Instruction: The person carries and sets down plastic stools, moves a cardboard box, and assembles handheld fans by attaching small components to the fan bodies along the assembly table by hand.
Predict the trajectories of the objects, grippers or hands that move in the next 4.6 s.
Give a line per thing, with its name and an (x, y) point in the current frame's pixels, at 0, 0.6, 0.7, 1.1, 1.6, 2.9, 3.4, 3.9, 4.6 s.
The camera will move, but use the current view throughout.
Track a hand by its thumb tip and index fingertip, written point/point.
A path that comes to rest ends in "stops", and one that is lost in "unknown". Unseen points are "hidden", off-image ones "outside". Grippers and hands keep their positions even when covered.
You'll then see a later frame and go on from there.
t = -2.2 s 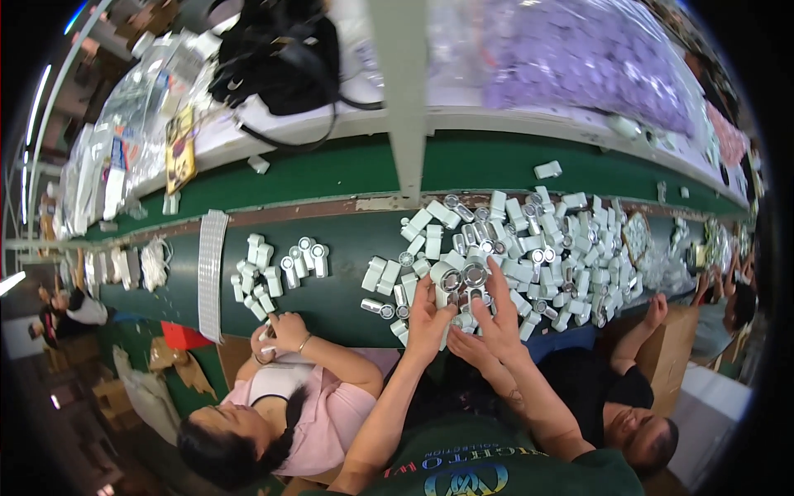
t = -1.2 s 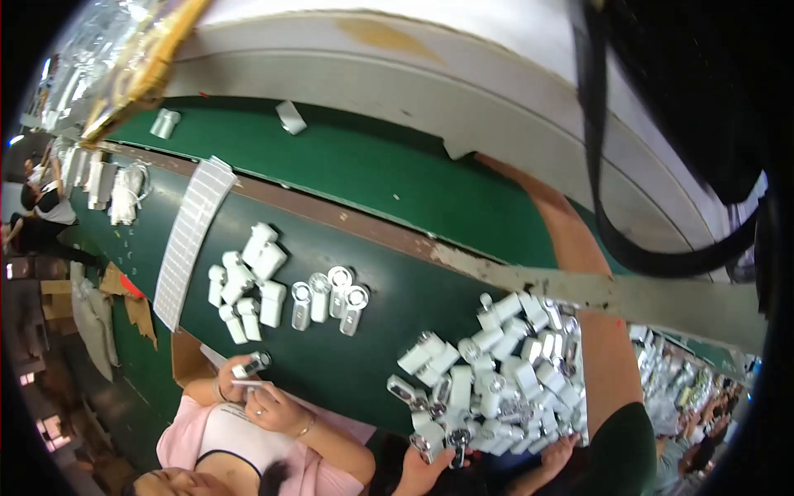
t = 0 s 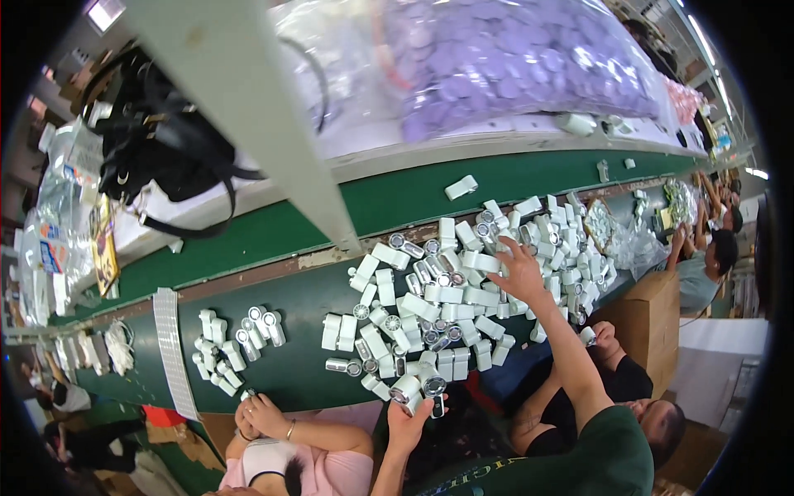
mint handheld fan: (406, 392) (418, 375) (424, 374) (420, 364) hidden (490, 329) (479, 321) (450, 342) (448, 375)
mint handheld fan: (433, 388) (441, 371) (447, 373) (444, 363) hidden (505, 335) (505, 323) (477, 338) (479, 366)
left hand: (430, 400)/(424, 380) (443, 379)/(427, 362) (444, 378)/(429, 363) (445, 373)/(435, 358) (416, 384)/(404, 375) (510, 343)/(496, 322) (506, 330)/(497, 318) (480, 354)/(459, 338) (476, 390)/(453, 359)
right hand: (493, 276)/(498, 257) (445, 182)/(447, 164) (443, 172)/(447, 155) (394, 371)/(393, 358) (395, 178)/(396, 166) (578, 231)/(580, 229) (586, 224)/(587, 221) (521, 338)/(520, 329) (485, 376)/(493, 362)

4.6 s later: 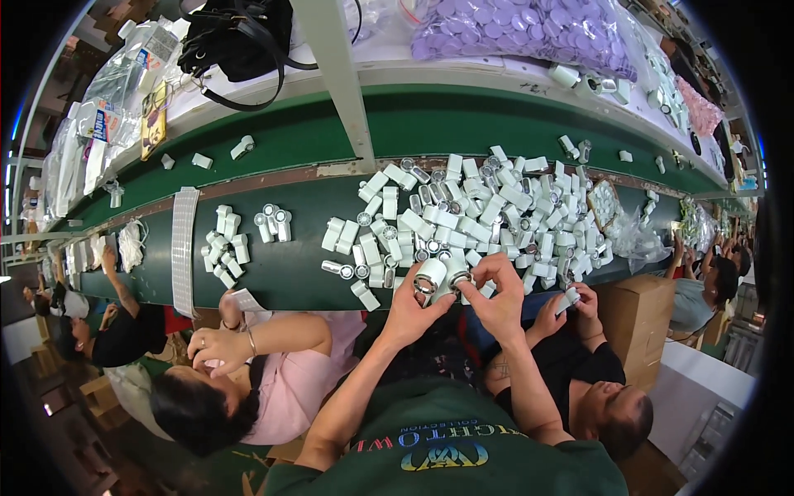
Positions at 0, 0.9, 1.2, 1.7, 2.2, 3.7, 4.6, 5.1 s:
mint handheld fan: (429, 279) (447, 269) (424, 263) (430, 268) (419, 268) (412, 271) (417, 280) (426, 280)
mint handheld fan: (458, 274) (469, 270) (443, 271) (445, 284) (433, 283) hidden hidden hidden
left hand: (452, 298)/(437, 266) (462, 291)/(452, 265) (445, 278)/(441, 265) (443, 281)/(439, 271) (438, 282)/(430, 272) (430, 286)/(416, 275) (434, 298)/(418, 275) (441, 300)/(425, 281)
right hand: (462, 284)/(470, 270) (464, 281)/(468, 263) (494, 250)/(487, 240) (589, 203)/(590, 202) (585, 201)/(590, 206) (440, 288)/(442, 282) (429, 301)/(433, 298) (438, 286)/(445, 263)

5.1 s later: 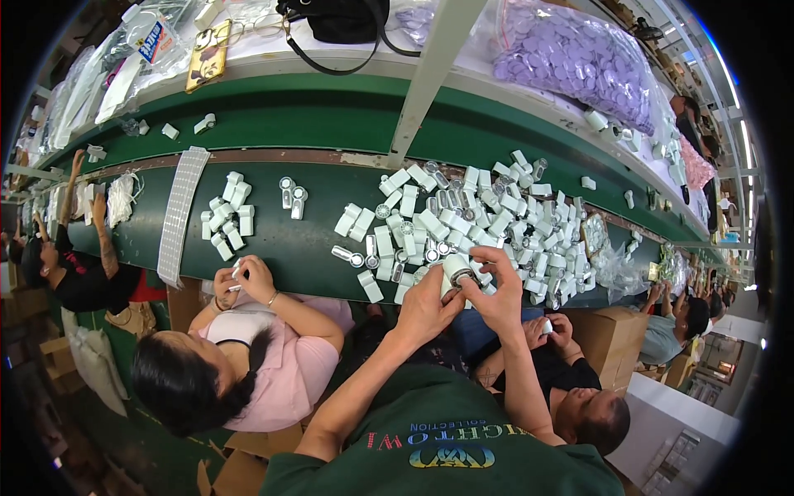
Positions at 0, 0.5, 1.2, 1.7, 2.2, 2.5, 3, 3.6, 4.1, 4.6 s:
mint handheld fan: (457, 272) (457, 272) (451, 277) (290, 239) (289, 232) stops
mint handheld fan: hidden hidden hidden (492, 162) (492, 162) (492, 162) (472, 157) (435, 196) (413, 197) (383, 195)
mint handheld fan: hidden hidden hidden (502, 150) (502, 150) (495, 147) (509, 147) (482, 206) (441, 210) (424, 204)
left hand: (462, 294)/(448, 275) (465, 294)/(449, 274) (454, 298)/(436, 280) (297, 246)/(284, 244) (337, 218)/(324, 199) (466, 170)/(473, 151) (463, 166)/(456, 154) (423, 206)/(430, 206) (413, 210)/(404, 202) (397, 205)/(391, 198)
right hand: (466, 279)/(475, 259) (463, 278)/(461, 257) (449, 279)/(449, 264) (489, 215)/(495, 202) (504, 180)/(497, 153) (491, 174)/(482, 146) (497, 168)/(501, 145) (471, 240)/(471, 207) (449, 231)/(427, 203) (431, 218)/(422, 185)

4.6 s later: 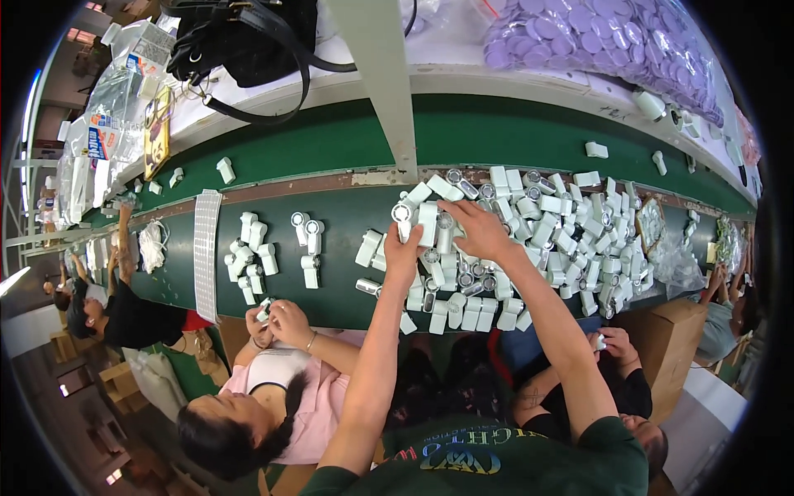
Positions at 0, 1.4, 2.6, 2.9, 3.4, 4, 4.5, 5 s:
mint handheld fan: (403, 219) (465, 252) (523, 244) (539, 235) (545, 240) (532, 247) (508, 270) (479, 310)
mint handheld fan: (445, 233) (504, 262) (560, 258) (579, 238) (570, 244) (561, 250) (551, 276) (512, 320)
small round fan cap: hidden hidden hidden hidden hidden hidden (549, 275) (511, 306)
left hand: (421, 227)/(416, 218) (467, 271)/(448, 221) (524, 260)/(506, 223) (541, 247)/(525, 211) (540, 252)/(525, 226) (530, 262)/(519, 235) (522, 280)/(509, 244) (499, 320)/(482, 274)
right hand: (461, 237)/(446, 202) (499, 274)/(499, 237) (535, 273)/(538, 245) (548, 264)/(556, 238) (632, 236)/(632, 233) (642, 226)/(640, 226) (549, 273)/(545, 271) (510, 311)/(520, 306)

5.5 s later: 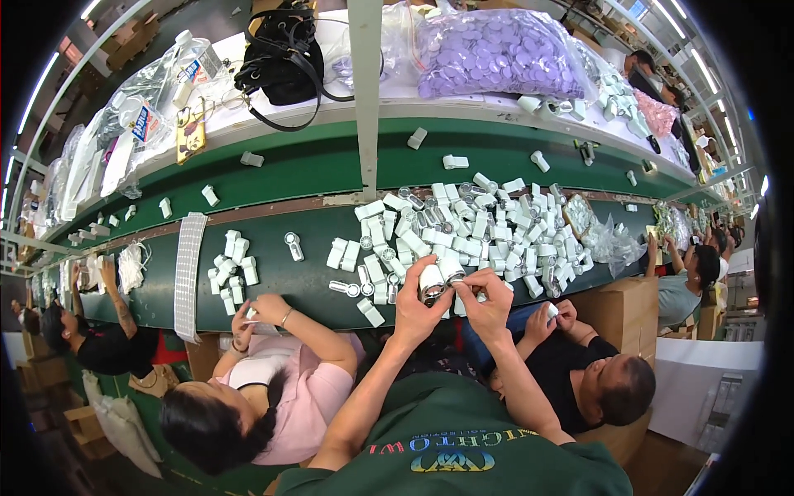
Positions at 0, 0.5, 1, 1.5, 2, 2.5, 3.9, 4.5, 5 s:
left hand: (452, 291)/(431, 257) (453, 291)/(440, 266) (452, 290)/(437, 265) (451, 292)/(436, 266) (451, 292)/(437, 268) (445, 293)/(431, 272) (443, 288)/(427, 275) (449, 297)/(431, 273) (451, 299)/(433, 277)
right hand: (458, 284)/(467, 283) (459, 284)/(467, 276) (457, 284)/(465, 279) (456, 282)/(466, 273) (455, 280)/(453, 264) (449, 282)/(446, 268) (466, 295)/(472, 285) (444, 298)/(448, 291) (445, 293)/(447, 272)

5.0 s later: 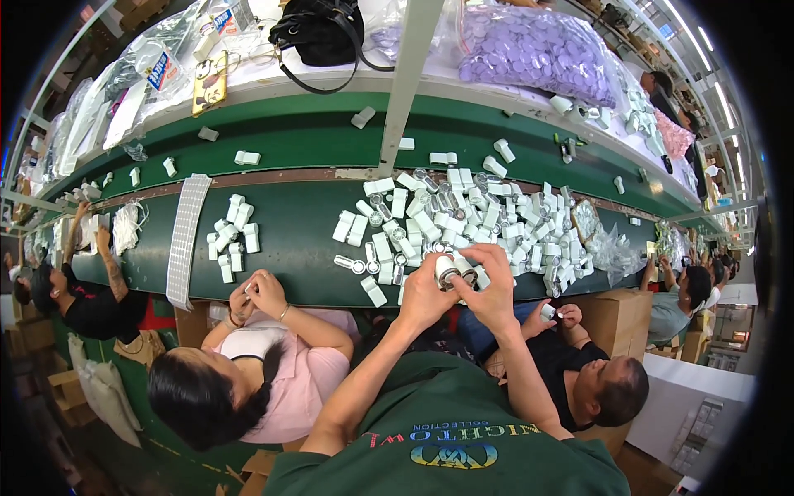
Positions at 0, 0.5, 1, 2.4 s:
right hand: (460, 278)/(465, 257) (455, 283)/(452, 259) (458, 281)/(462, 273) (456, 273)/(458, 258)

